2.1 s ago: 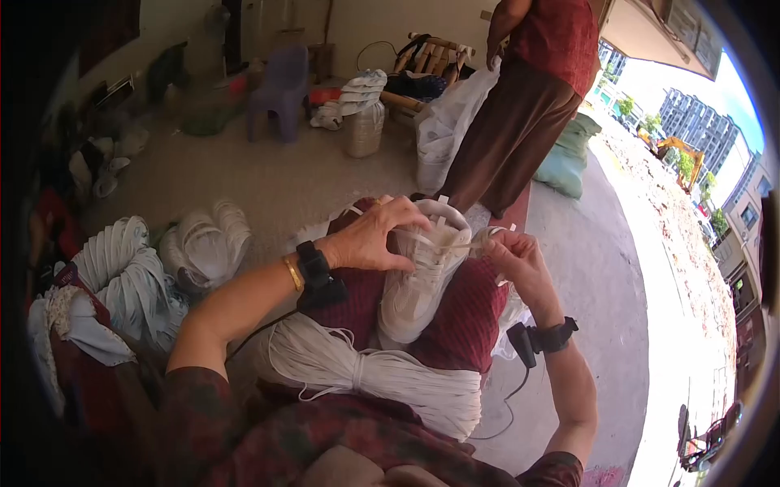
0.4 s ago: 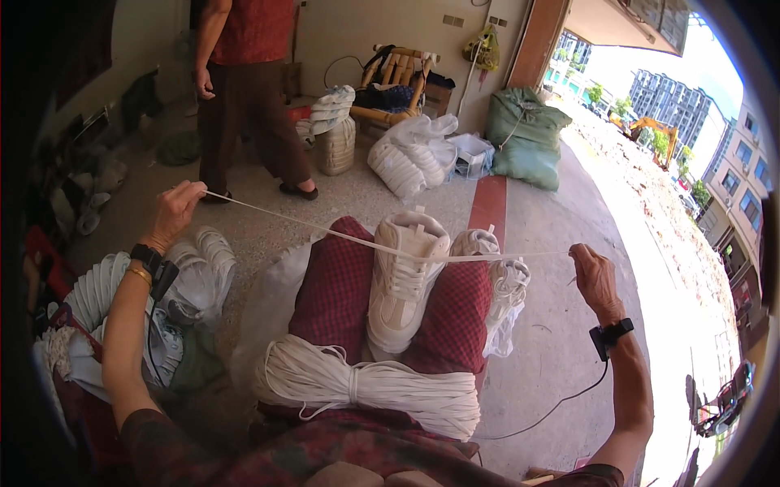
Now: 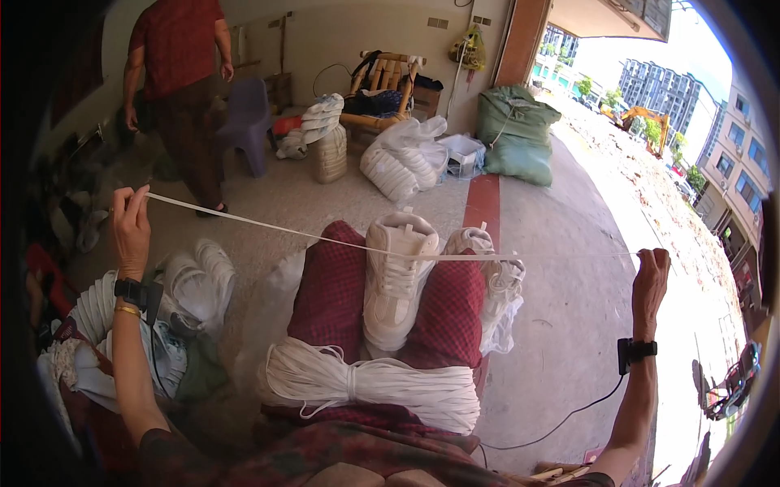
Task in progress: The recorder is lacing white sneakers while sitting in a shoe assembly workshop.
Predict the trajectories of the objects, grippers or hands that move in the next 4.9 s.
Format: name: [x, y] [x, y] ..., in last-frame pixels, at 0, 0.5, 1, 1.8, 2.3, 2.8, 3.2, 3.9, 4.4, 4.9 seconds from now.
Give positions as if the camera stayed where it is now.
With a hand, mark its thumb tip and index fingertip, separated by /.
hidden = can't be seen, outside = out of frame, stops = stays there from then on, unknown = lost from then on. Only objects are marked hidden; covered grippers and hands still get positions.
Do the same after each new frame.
white shoelace: [408, 257] [398, 263] [400, 266] [398, 269] [407, 272] [401, 267] [402, 267] [403, 271] [405, 271] [396, 250]
left hand: [141, 198]/[143, 186] [367, 221]/[373, 213] [371, 254]/[375, 249] [373, 254]/[376, 247] [378, 250]/[395, 239] [378, 259]/[378, 245] [377, 262]/[380, 247] [396, 229]/[410, 222] [406, 250]/[410, 245] [295, 168]/[291, 164]
right hand: [645, 252]/[644, 250] [447, 248]/[451, 248] [435, 256]/[441, 255] [429, 264]/[426, 253] [438, 258]/[429, 259] [401, 233]/[397, 228] [447, 211]/[443, 205] [429, 251]/[426, 236] [421, 264]/[425, 245] [430, 260]/[430, 246]

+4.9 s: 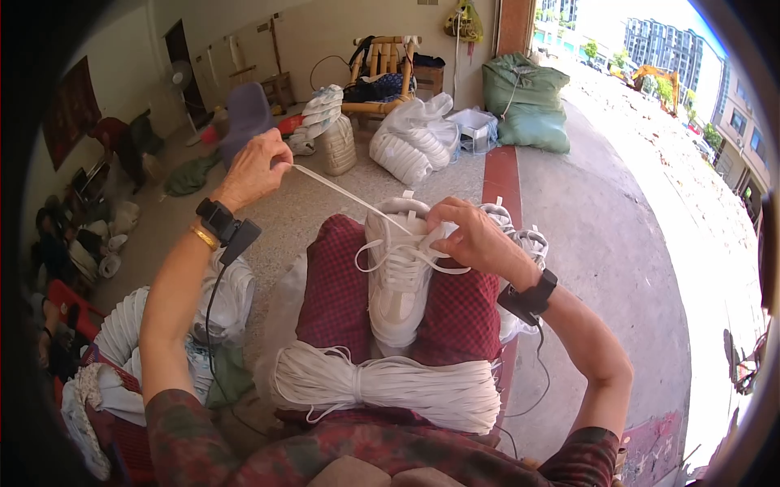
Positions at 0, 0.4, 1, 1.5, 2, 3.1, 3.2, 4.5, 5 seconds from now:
white shoelace: [402, 237] [399, 230] [401, 253] [404, 240] stops
left hand: [285, 167]/[280, 163] [232, 191]/[230, 189] [358, 237]/[370, 206] [340, 211]/[342, 203] [284, 228]/[286, 219] [267, 223]/[269, 218] [261, 223]/[263, 219] [373, 221]/[380, 215] [374, 237]/[379, 232]
right hand: [436, 246]/[434, 230] [445, 235]/[425, 224] [450, 221]/[432, 222] [464, 243]/[459, 240] [504, 239]/[499, 230] [493, 269]/[483, 257] [506, 268]/[497, 256] [471, 235]/[463, 230] [443, 241]/[450, 239]

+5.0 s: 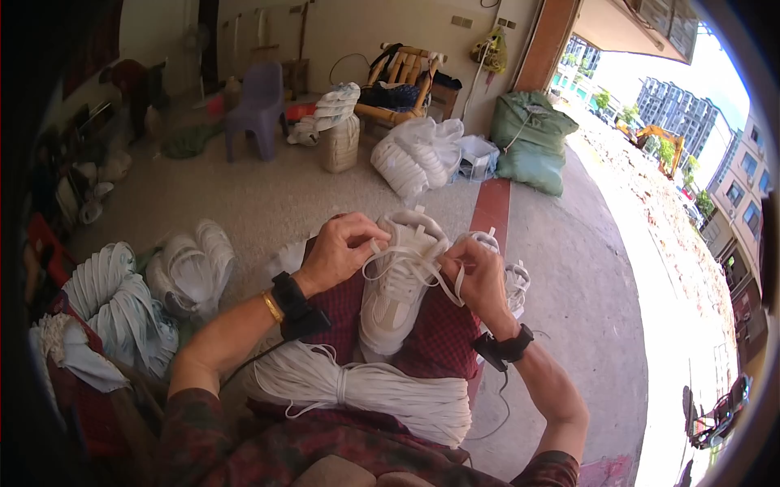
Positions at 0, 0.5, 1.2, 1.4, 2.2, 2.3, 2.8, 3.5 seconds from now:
right hand: [443, 259]/[449, 259] [447, 260]/[449, 259] [444, 261]/[435, 249] [451, 260]/[435, 250] [428, 243]/[437, 244] [433, 220]/[439, 228] [416, 239]/[414, 231] [411, 243]/[408, 234]

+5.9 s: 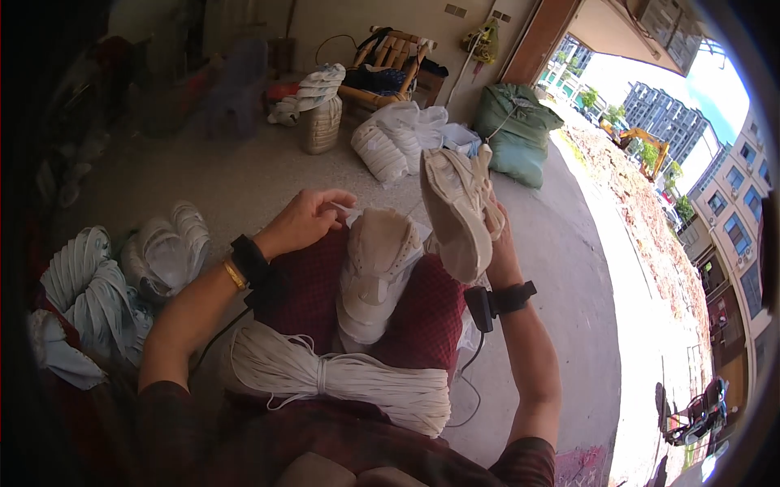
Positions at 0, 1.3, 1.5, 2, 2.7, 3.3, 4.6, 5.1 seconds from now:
white laced sneaker upper: [458, 213] [479, 297] [490, 308] [460, 249] [375, 275] [380, 259] [366, 318] hidden
white shoelace: [481, 192] [510, 272] [527, 284] [478, 237] [373, 259] [388, 234] hidden hidden
stack of unlaced white sneaker uppers: [378, 268] [381, 275] [383, 255] [229, 241] [278, 93] [155, 121] [380, 230] [375, 265]
left hand: [332, 214]/[352, 202] [389, 235]/[392, 222] [378, 205]/[391, 187] [204, 175]/[258, 175] [218, 98]/[232, 92] [143, 122]/[169, 110] [389, 174]/[392, 178] [391, 186]/[405, 193]
right hand: [465, 210]/[467, 187] [492, 286]/[492, 264] [514, 305]/[509, 284] [505, 219]/[488, 236] [391, 233]/[403, 226] [418, 209]/[425, 223] [433, 237]/[423, 224] [411, 245]/[419, 218]

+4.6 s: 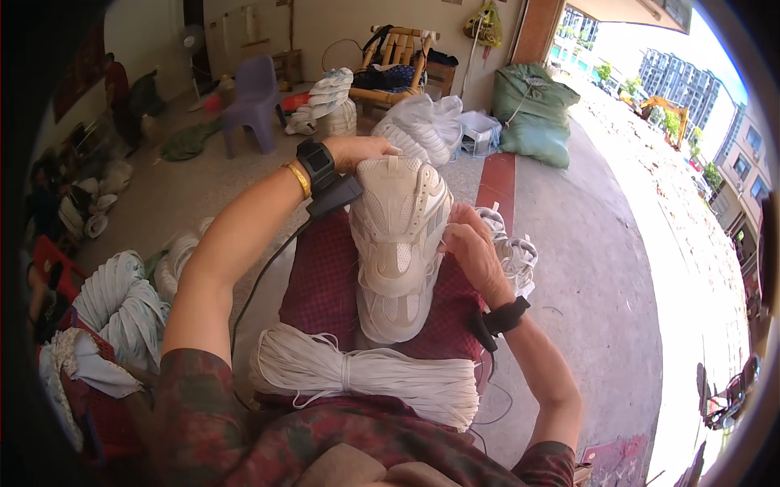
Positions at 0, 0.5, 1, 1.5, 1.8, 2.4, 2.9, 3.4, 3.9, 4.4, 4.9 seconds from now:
stack of unlaced white sneaker uppers: [400, 225] [396, 260] [392, 267] [403, 273] [398, 268] [413, 281] [410, 287] [400, 282] [408, 274] [392, 259] [392, 259]
left hand: [403, 169]/[409, 172] [405, 180]/[422, 186] [400, 194]/[406, 189] [421, 201]/[407, 203] [425, 214]/[402, 208] [429, 228]/[414, 206] [442, 249]/[417, 209] [431, 250]/[412, 209] [425, 240]/[407, 195] [345, 330]/[342, 327] [401, 324]/[397, 321]
right hand: [453, 227]/[443, 215] [429, 236]/[436, 209] [404, 246]/[417, 207] [422, 232]/[426, 192] [445, 231]/[439, 215] [438, 228]/[445, 210] [434, 232]/[446, 220] [451, 231]/[446, 217] [469, 258]/[464, 251] [430, 351]/[429, 348] [430, 336]/[435, 348]

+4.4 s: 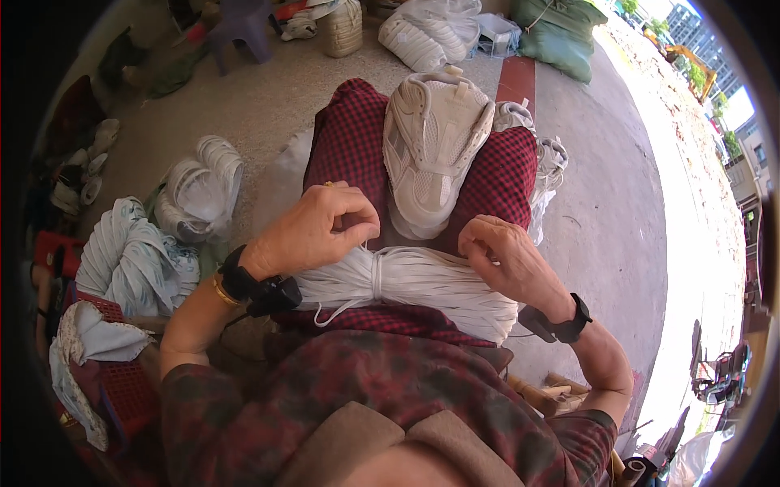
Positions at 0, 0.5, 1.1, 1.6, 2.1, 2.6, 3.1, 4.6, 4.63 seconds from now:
white shoelace: hidden [450, 239] [547, 46] [538, 275] [460, 249] [428, 224] [455, 147] [447, 170] [445, 169]
left hand: [371, 231]/[367, 228] [440, 221]/[434, 218] outside/[273, 24] [496, 256]/[481, 259] [443, 249]/[436, 248] [388, 250]/[402, 261] unknown
right hand: [468, 253]/[466, 251] [473, 237]/[478, 251] [706, 223]/[700, 231] [589, 172]/[573, 157] [478, 252]/[468, 251] [450, 218]/[444, 221] [484, 171]/[486, 180] [458, 171]/[467, 169] [458, 170]/[466, 169]

